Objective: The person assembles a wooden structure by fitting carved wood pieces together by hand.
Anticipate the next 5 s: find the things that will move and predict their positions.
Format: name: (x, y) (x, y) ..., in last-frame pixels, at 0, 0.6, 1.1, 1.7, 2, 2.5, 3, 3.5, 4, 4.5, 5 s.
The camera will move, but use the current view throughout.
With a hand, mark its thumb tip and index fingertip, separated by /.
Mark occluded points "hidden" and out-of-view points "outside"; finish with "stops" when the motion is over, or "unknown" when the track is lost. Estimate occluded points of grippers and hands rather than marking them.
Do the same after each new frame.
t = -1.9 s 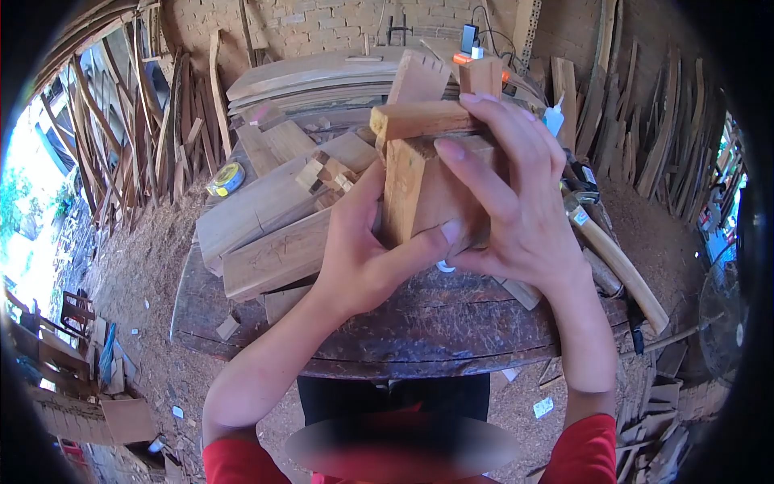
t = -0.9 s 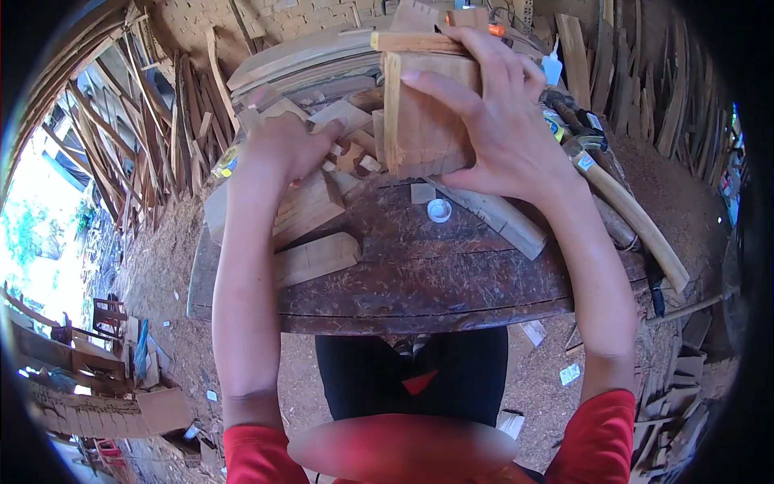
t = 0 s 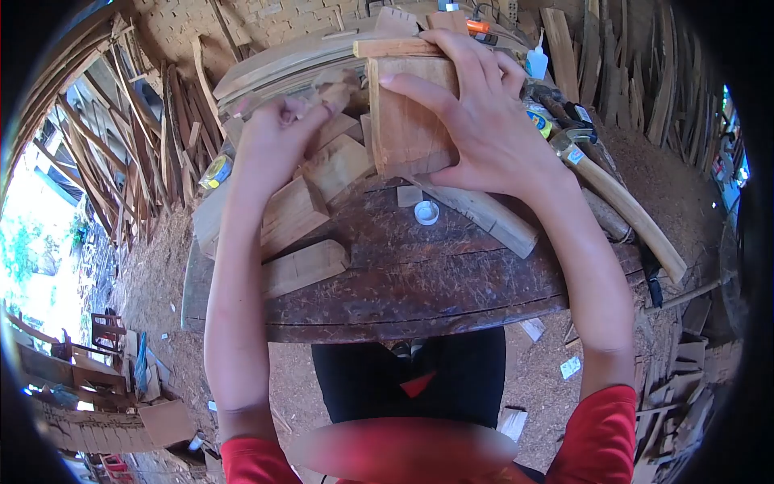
wooden block assembly with slat and two fins: (415, 94) (424, 79) (417, 84) (423, 80) (424, 80) (425, 80) (425, 78) (425, 77) (416, 89) (431, 101) (484, 209)
carved wooden piece with dark stains: (324, 106) (302, 58) (334, 67) (347, 67) (347, 65) (351, 65) (351, 64) (351, 66) (345, 80) (353, 93) (403, 182)
left hand: (328, 110)/(306, 120) (318, 77)/(286, 65) (359, 102)/(323, 66) (346, 100)/(328, 60) (344, 99)/(328, 56) (352, 103)/(333, 57) (365, 110)/(330, 59) (366, 114)/(329, 63) (361, 114)/(333, 83) (365, 119)/(345, 90) (398, 219)/(401, 170)
right hand: (436, 164)/(386, 83) (447, 156)/(400, 65) (439, 164)/(392, 74) (443, 157)/(397, 68) unknown

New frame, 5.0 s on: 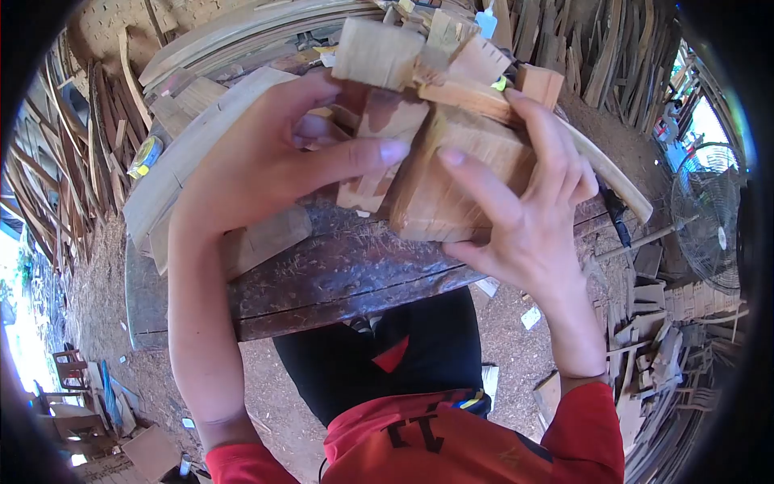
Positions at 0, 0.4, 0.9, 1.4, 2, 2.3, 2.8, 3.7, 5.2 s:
wooden block assembly with slat and two fins: (472, 148) (455, 159) (454, 140) (459, 195) (446, 194) (445, 195) (442, 192) (444, 199) (439, 199)
carved wooden piece with dark stains: (385, 115) (368, 130) (360, 128) (332, 114) (332, 147) (329, 156) (339, 160) (347, 175) (338, 185)
left hand: (383, 158)/(376, 106) (379, 165)/(370, 124) (366, 160)/(364, 110) (340, 154)/(341, 97) (337, 188)/(338, 126) (335, 197)/(336, 138) (330, 211)/(331, 149) (339, 230)/(336, 163) (327, 194)/(341, 138)
right hand: (466, 244)/(442, 163) (453, 237)/(417, 182) (438, 248)/(423, 160) (431, 247)/(394, 236) (512, 230)/(527, 175) (523, 213)/(524, 178) (520, 205)/(524, 176) (516, 212)/(518, 185) (530, 223)/(516, 180)

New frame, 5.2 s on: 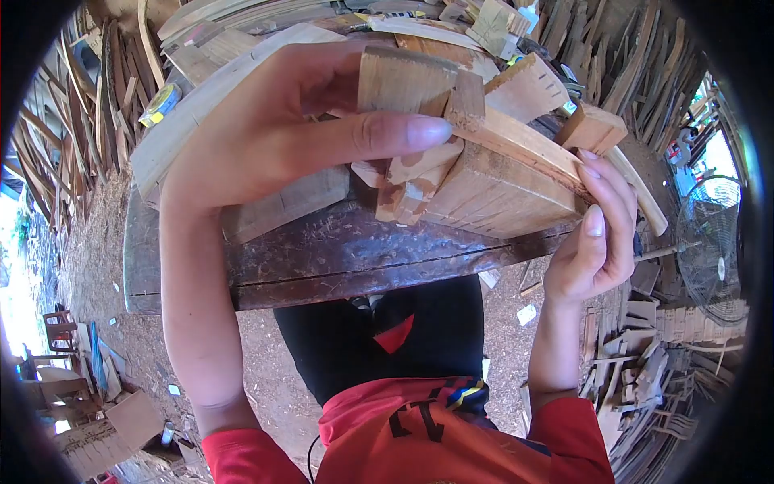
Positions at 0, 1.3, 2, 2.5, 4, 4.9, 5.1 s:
carved wooden piece with dark stains: (421, 139) (422, 136) (425, 134) (407, 131) (418, 146) stops
left hand: (419, 145)/(422, 93) (413, 115)/(427, 103) (390, 99)/(410, 58) (406, 80)/(442, 67) (421, 145)/(422, 85) (426, 131)/(431, 124) (425, 131)/(430, 123)

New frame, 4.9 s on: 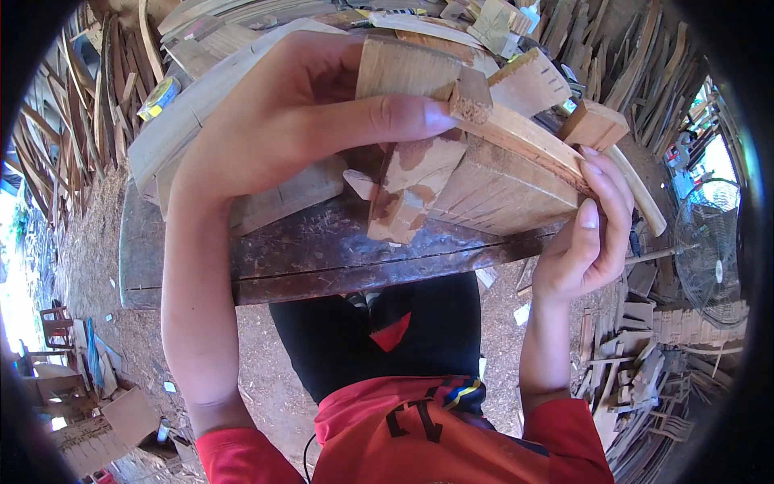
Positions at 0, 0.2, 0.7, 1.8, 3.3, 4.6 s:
carved wooden piece with dark stains: (421, 143) (422, 141) (423, 141) (421, 142) (422, 125) (423, 126)
left hand: (429, 120)/(433, 115) (427, 121)/(432, 115) (434, 127)/(435, 104) (434, 135)/(431, 110) (422, 117)/(425, 82) (414, 156)/(421, 65)

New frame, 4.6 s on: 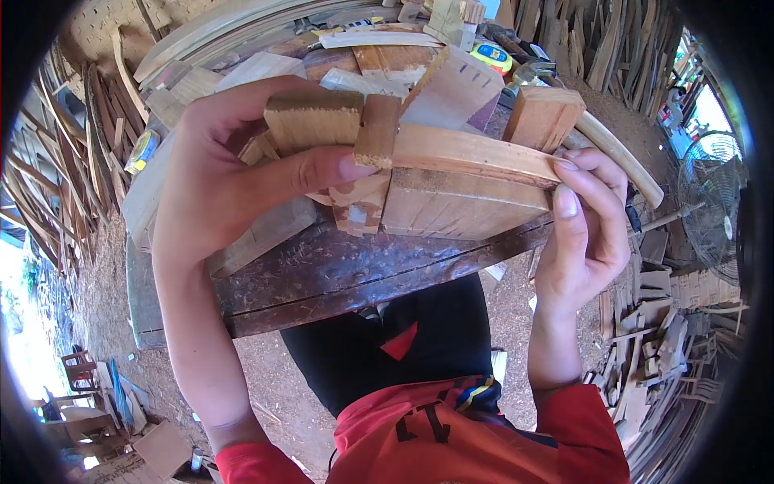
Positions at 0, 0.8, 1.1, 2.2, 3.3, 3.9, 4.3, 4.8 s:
carved wooden piece with dark stains: (351, 157) (350, 158) (350, 158) (347, 181) (341, 179) (351, 164) stops
left hand: (346, 189)/(340, 95) (343, 187)/(341, 102) (343, 183)/(336, 96) (322, 166)/(339, 105) (347, 179)/(340, 106) (338, 159)/(342, 97) (344, 159)/(348, 93) (347, 162)/(349, 91)
right hand: (555, 193)/(559, 166) (546, 192)/(557, 168) (551, 193)/(556, 168) (559, 214)/(563, 177) (556, 209)/(559, 168) (561, 209)/(557, 162) (567, 207)/(560, 163) (561, 190)/(567, 163)

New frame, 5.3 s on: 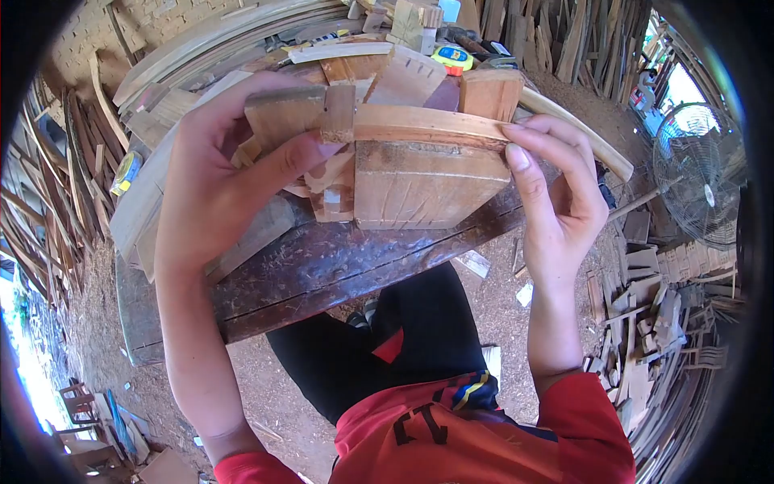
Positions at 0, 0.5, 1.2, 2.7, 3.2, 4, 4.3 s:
wooden block assembly with slat and two fins: (428, 159) (432, 156) (433, 154) (435, 143) (432, 144) (433, 148) (433, 140)
carved wooden piece with dark stains: (319, 148) (318, 140) (319, 139) (308, 136) (307, 137) (316, 137) (302, 126)
left hand: (318, 150)/(313, 96) (324, 148)/(318, 92) (326, 153)/(315, 95) (310, 164)/(306, 105) (307, 166)/(302, 108) (318, 167)/(307, 100) (308, 145)/(296, 90)
right hand: (513, 158)/(515, 133) (509, 155)/(525, 106) (508, 151)/(505, 109) (514, 170)/(510, 131) (511, 169)/(510, 134) (507, 152)/(519, 127) (527, 144)/(535, 111)

